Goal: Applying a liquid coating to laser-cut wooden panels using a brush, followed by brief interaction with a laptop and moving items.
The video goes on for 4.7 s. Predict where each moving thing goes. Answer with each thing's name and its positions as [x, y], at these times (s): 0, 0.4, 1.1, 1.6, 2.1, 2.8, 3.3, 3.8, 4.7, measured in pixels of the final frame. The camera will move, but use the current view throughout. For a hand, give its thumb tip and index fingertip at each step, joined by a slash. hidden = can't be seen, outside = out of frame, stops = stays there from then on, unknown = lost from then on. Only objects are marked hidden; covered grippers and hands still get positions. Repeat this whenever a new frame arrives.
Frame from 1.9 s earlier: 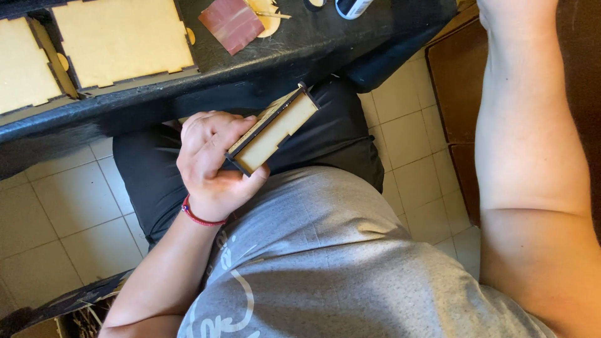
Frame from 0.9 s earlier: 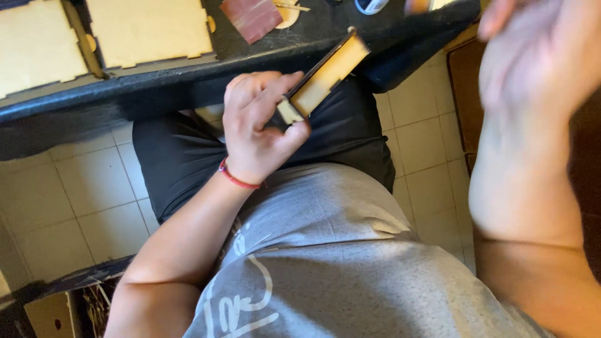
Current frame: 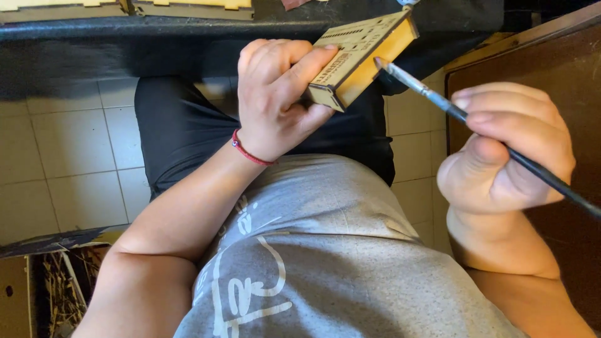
laser-cut wooden box with engraved lid: [361, 60] [357, 58] [354, 59] [350, 63] [353, 64] [359, 65] [354, 62] [353, 66] [352, 75]
black-handled paintbrush: [488, 133] [481, 133] [513, 132] [460, 163] [478, 149] [478, 174] [502, 130] [499, 164] [489, 195]
left hand: [336, 83]/[331, 51] [335, 80]/[327, 49] [331, 81]/[326, 51] [333, 81]/[323, 53] [335, 91]/[329, 55] [337, 86]/[330, 54] [333, 85]/[326, 53] [331, 84]/[324, 58] [336, 97]/[327, 66]
right hand: [489, 147]/[484, 119] [481, 144]/[470, 120] [507, 123]/[504, 103] [443, 159]/[441, 134] [464, 149]/[464, 120] [462, 167]/[447, 151] [502, 125]/[478, 108] [490, 158]/[480, 130] [465, 179]/[460, 149]

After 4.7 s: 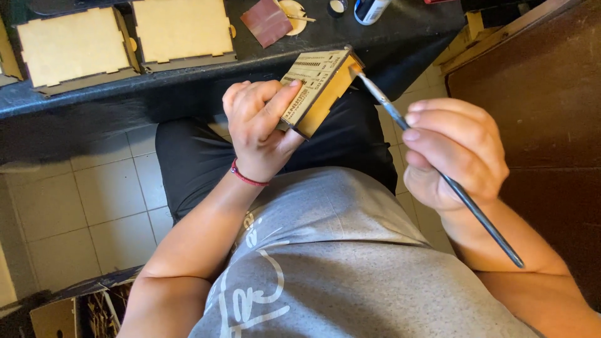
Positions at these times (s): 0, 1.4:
black-handled paintbrush: [437, 167] [417, 160]
right hand: [411, 156]/[408, 134] [402, 148]/[396, 137]

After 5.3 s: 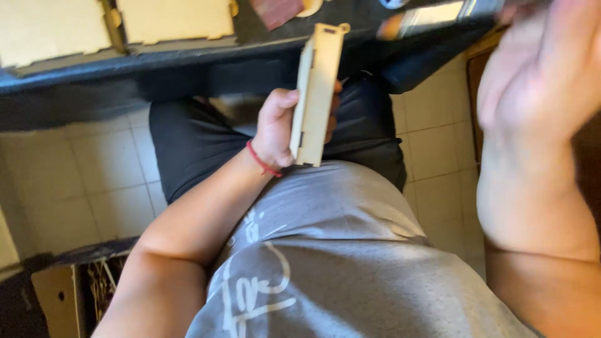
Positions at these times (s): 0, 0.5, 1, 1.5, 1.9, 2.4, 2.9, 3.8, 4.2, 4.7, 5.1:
laser-cut wooden box with engraved lid: [316, 96] [321, 95] [325, 105] [326, 106] [326, 97] [326, 98] [325, 97] [328, 91] [326, 98] [330, 110] [333, 118]
black-handled paintbrush: [498, 8] [436, 161] [429, 145] [423, 175] [405, 200] [419, 166] [403, 170] [396, 221] [399, 187] [414, 171] [463, 108]
left hand: [295, 95]/[340, 89] [295, 96]/[331, 101] [298, 103]/[333, 100] [298, 104]/[333, 95] [297, 98]/[336, 97] [295, 97]/[346, 86] [296, 94]/[340, 86] [297, 87]/[337, 90] [294, 96]/[343, 94] [301, 108]/[341, 97] [306, 112]/[338, 100]
right hand: outside/[540, 0] [405, 155]/[422, 146] [418, 154]/[442, 136] [406, 182]/[421, 167] [379, 202]/[396, 190] [438, 186]/[457, 167] [407, 184]/[438, 166] [394, 236]/[424, 224] [404, 203]/[432, 182] [414, 174]/[438, 161] [484, 134]/[514, 113]

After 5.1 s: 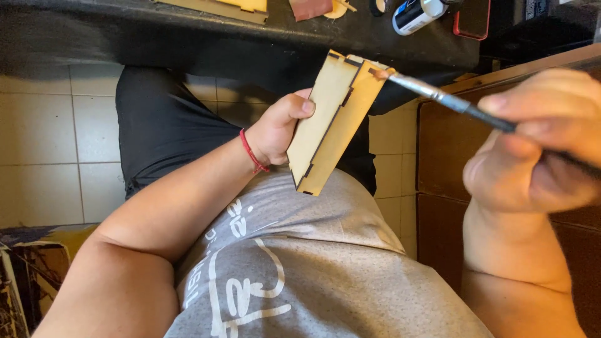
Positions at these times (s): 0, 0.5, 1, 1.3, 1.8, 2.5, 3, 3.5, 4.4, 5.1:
laser-cut wooden box with engraved lid: [335, 120] [340, 124] [339, 124] [337, 124] [340, 125] [344, 102] [340, 99] [330, 87] [327, 59] [313, 52]
black-handled paintbrush: [498, 122] [493, 131] [478, 178] [499, 140] [496, 143] [481, 135] [434, 191] [440, 186] [449, 171] [445, 135]
left hand: [312, 109]/[342, 105] [317, 113]/[347, 110] [318, 112]/[349, 109] [317, 113]/[344, 109] [318, 114]/[348, 111] [314, 95]/[353, 104] [311, 88]/[348, 100] [303, 70]/[342, 78] [295, 58]/[322, 43] [288, 42]/[312, 30]
right hand: [522, 144]/[535, 133] [516, 154]/[533, 142] [463, 182]/[476, 173] [516, 167]/[529, 154] [510, 167]/[531, 154] [540, 174]/[499, 129] [432, 195]/[440, 205] [477, 213]/[482, 191] [439, 190]/[459, 177] [435, 160]/[459, 139]

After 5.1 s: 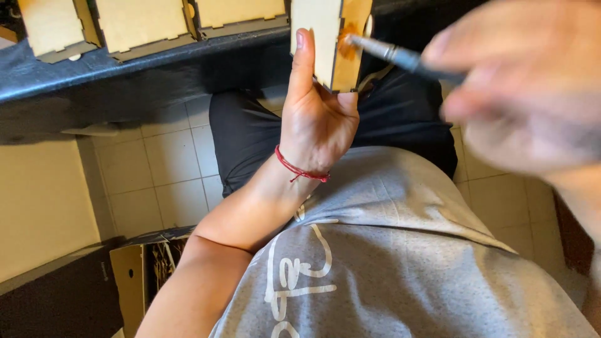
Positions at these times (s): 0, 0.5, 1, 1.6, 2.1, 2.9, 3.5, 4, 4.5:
laser-cut wooden box with engraved lid: [331, 38] [325, 41] [328, 47] [314, 45] [314, 39] [317, 34] [329, 36] [335, 38] [331, 44]
black-handled paintbrush: [460, 79] [445, 35] [449, 48] [446, 145] [450, 160] [463, 122] [477, 99] [494, 75] [471, 34]
left hand: [302, 37]/[327, 18] [294, 35]/[321, 14] [294, 38]/[321, 12] [282, 38]/[308, 9] [283, 32]/[318, 6] [286, 31]/[316, 2] [301, 43]/[330, 21] [306, 49]/[335, 27] [299, 56]/[332, 37]
right hand: [457, 109]/[475, 78] outside/[445, 32] [500, 1]/[463, 48] [440, 169]/[470, 149] [426, 168]/[450, 155] [438, 152]/[445, 124] [457, 103]/[473, 71] [496, 78]/[524, 43] [485, 39]/[459, 32]

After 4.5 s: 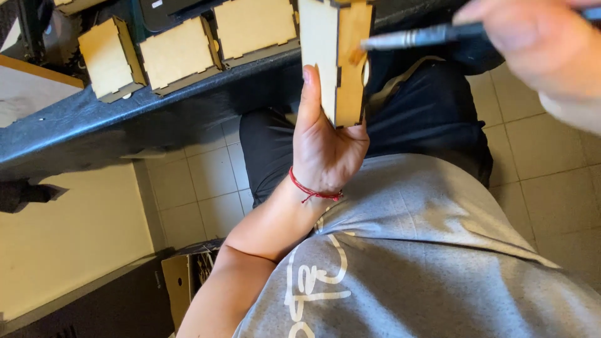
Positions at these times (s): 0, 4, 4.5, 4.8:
black-handled paintbrush: [484, 29] outside [452, 121] [454, 100]
right hand: [499, 33]/[472, 29] outside [433, 138]/[456, 111] [442, 112]/[464, 89]

